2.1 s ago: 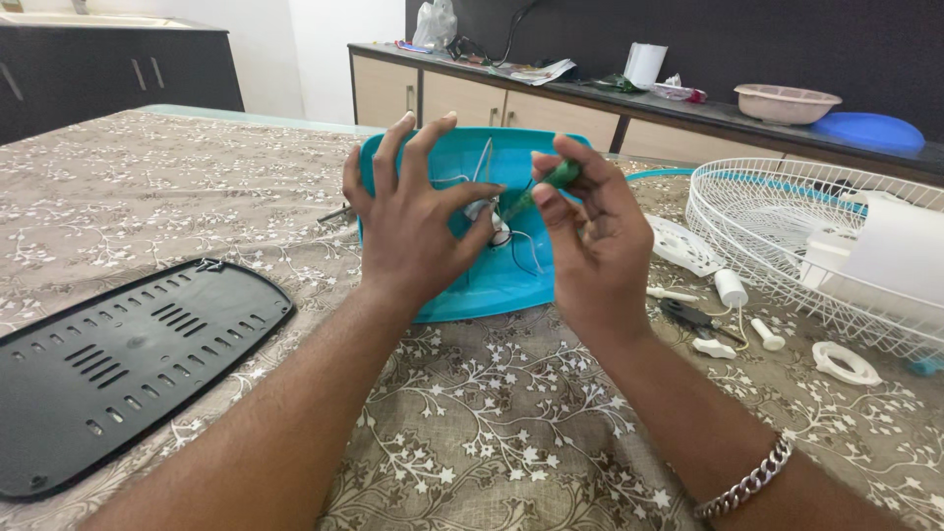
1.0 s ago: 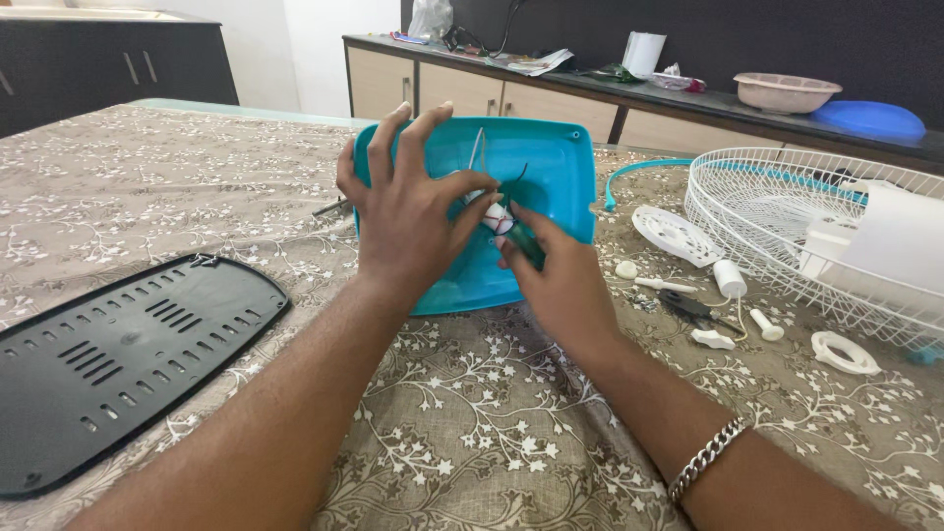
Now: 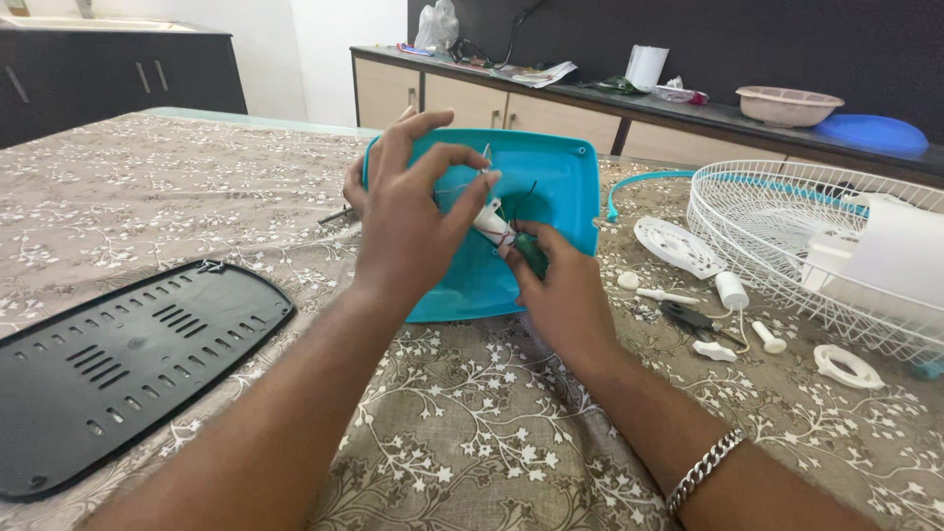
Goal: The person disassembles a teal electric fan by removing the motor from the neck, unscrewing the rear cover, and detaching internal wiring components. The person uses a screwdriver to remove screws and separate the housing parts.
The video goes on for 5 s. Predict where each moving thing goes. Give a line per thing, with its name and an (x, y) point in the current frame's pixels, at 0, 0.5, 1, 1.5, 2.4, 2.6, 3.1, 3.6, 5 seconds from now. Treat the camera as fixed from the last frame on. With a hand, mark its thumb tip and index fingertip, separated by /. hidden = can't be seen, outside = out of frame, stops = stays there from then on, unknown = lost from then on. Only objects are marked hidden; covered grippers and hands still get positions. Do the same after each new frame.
teal plastic fan base: (482, 223) (483, 226) (483, 223) (486, 221) (500, 228) stops
green-handled screwdriver: (527, 251) (528, 251) (526, 248) (529, 247) (572, 206) (539, 199) (490, 159) (494, 183) (459, 187)
black slotted cover plate: (130, 361) (130, 361) (137, 361) (161, 365) stops
left hand: (491, 183)/(478, 174) (264, 315)/(253, 311) (134, 324)/(81, 292) (139, 346)/(64, 327) (449, 199)/(434, 171) (455, 194)/(443, 169) (457, 203)/(435, 165) (453, 197)/(435, 168) (441, 198)/(435, 177)
right hand: (503, 251)/(516, 225) (502, 251)/(516, 229) (502, 250)/(514, 229) (505, 247)/(519, 226) (579, 193)/(568, 197) (517, 208)/(529, 189) (463, 172)/(475, 154) (471, 189)/(484, 171) (428, 193)/(437, 164)

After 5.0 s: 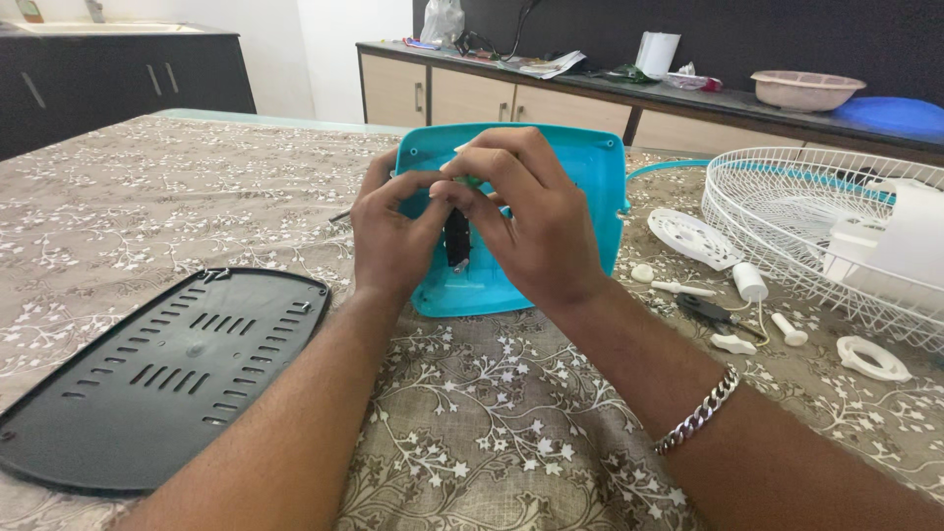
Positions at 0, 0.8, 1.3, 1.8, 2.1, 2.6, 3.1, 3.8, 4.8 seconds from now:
green-handled screwdriver: (472, 180) hidden hidden hidden hidden hidden hidden (463, 194) (495, 147)
right hand: (441, 186)/(450, 157) (449, 204)/(422, 175) (452, 196)/(434, 165) (464, 197)/(443, 173) (459, 198)/(439, 164) (462, 203)/(438, 172) (449, 213)/(431, 186) (455, 211)/(434, 177) (484, 170)/(489, 124)

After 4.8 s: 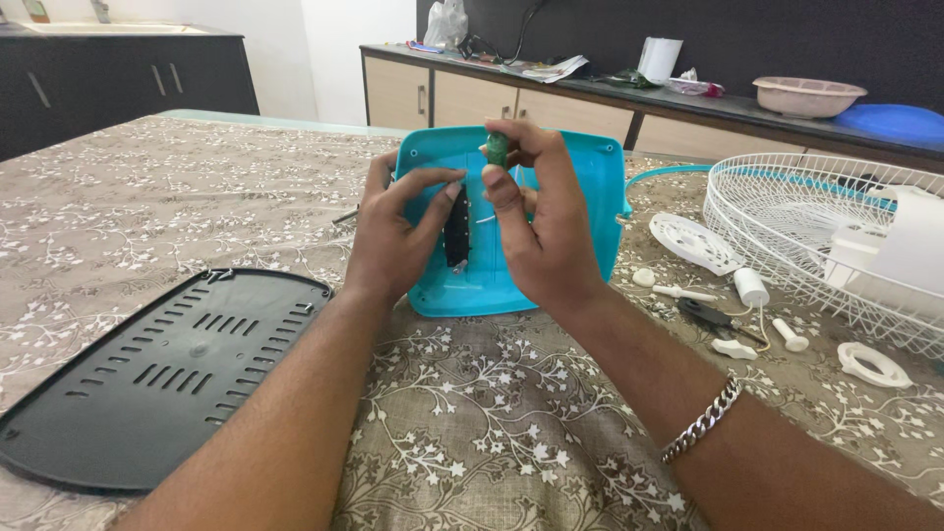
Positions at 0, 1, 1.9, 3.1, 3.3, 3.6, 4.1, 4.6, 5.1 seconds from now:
teal plastic fan base: (509, 220) (514, 220) (509, 217) (498, 168) (500, 170) (506, 175) (514, 183) (506, 175) (510, 183)
green-handled screwdriver: (497, 150) (475, 250) (477, 255) (525, 221) (524, 224) (519, 224) hidden hidden hidden
left hand: (453, 193)/(454, 172) (456, 173)/(440, 172) (313, 262)/(298, 266) (450, 194)/(442, 189) (452, 198)/(444, 192) (461, 200)/(446, 197) (469, 207)/(451, 208) (458, 199)/(447, 196) (464, 204)/(448, 201)
right hand: (486, 173)/(491, 127) (465, 265)/(458, 230) (465, 269)/(458, 225) (512, 231)/(527, 210) (508, 233)/(526, 211) (497, 236)/(515, 208) (486, 245)/(491, 207) (487, 254)/(480, 227) (479, 261)/(480, 232)

